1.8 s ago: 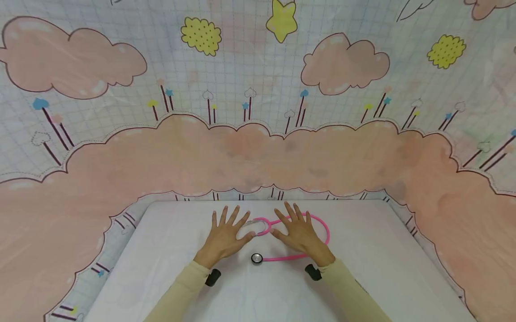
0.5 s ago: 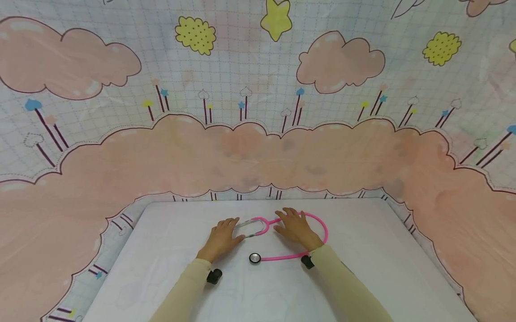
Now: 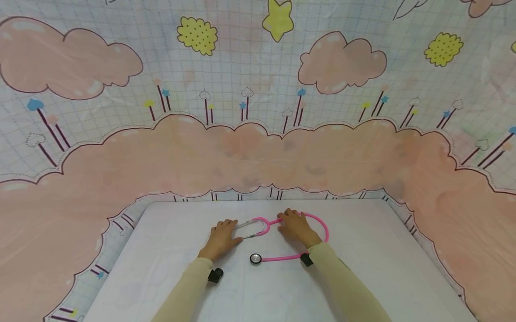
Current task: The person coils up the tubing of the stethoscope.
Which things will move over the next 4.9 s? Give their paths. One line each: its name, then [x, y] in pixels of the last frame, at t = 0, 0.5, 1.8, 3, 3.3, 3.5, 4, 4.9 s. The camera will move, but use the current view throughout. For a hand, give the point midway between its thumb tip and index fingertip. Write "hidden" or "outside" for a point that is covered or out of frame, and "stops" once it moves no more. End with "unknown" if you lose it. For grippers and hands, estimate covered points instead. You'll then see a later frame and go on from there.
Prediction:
right hand: [273, 223] [274, 225] [275, 227] [276, 224] [276, 225] [277, 224] [286, 223] [294, 221]

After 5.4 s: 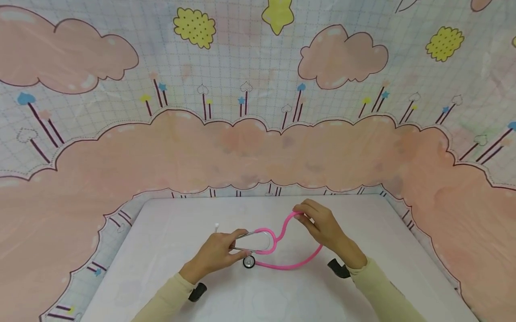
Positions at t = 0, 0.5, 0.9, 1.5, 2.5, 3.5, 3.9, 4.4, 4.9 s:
pink stethoscope: [281, 237] [284, 246] [286, 246] [282, 238] [271, 229] [256, 214] [252, 213] [250, 211] [250, 208]
left hand: [244, 245] [253, 251] [258, 251] [259, 244] [254, 234] [240, 219] [236, 218] [234, 216] [235, 213]
right hand: [288, 216] [274, 214] [265, 214] [258, 222] [259, 233] [261, 244] [267, 246] [271, 242] [271, 237]

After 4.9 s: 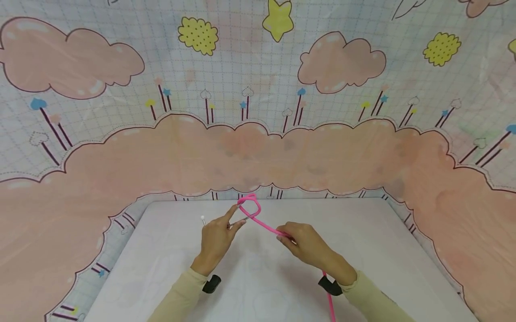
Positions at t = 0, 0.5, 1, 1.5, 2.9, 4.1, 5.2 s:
pink stethoscope: [251, 209] [256, 213] [265, 226] [274, 241] [267, 233] [250, 214] [260, 225]
left hand: [237, 214] [242, 219] [250, 229] [259, 242] [254, 237] [238, 221] [247, 230]
right hand: [272, 238] [272, 227] [270, 220] [267, 222] [264, 226] [267, 244] [270, 255]

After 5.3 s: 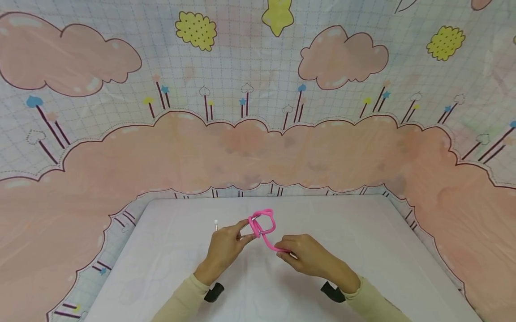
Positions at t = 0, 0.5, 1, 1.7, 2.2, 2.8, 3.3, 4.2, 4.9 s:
pink stethoscope: [261, 224] [268, 235] [275, 250] [281, 259] [278, 248] [270, 234] [264, 223] [255, 219] [261, 227]
left hand: [249, 230] [254, 238] [261, 251] [265, 259] [264, 246] [256, 235] [248, 227] [240, 223] [247, 230]
right hand: [271, 254] [271, 249] [273, 246] [273, 241] [272, 231] [273, 228] [269, 233] [261, 245] [258, 252]

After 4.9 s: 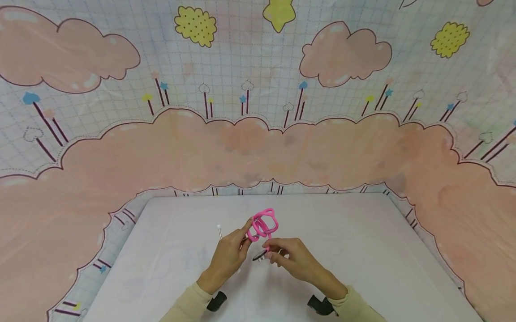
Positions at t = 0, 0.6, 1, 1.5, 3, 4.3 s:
right hand: [259, 251] [266, 244] [268, 241] [271, 235] [273, 223] [275, 221]

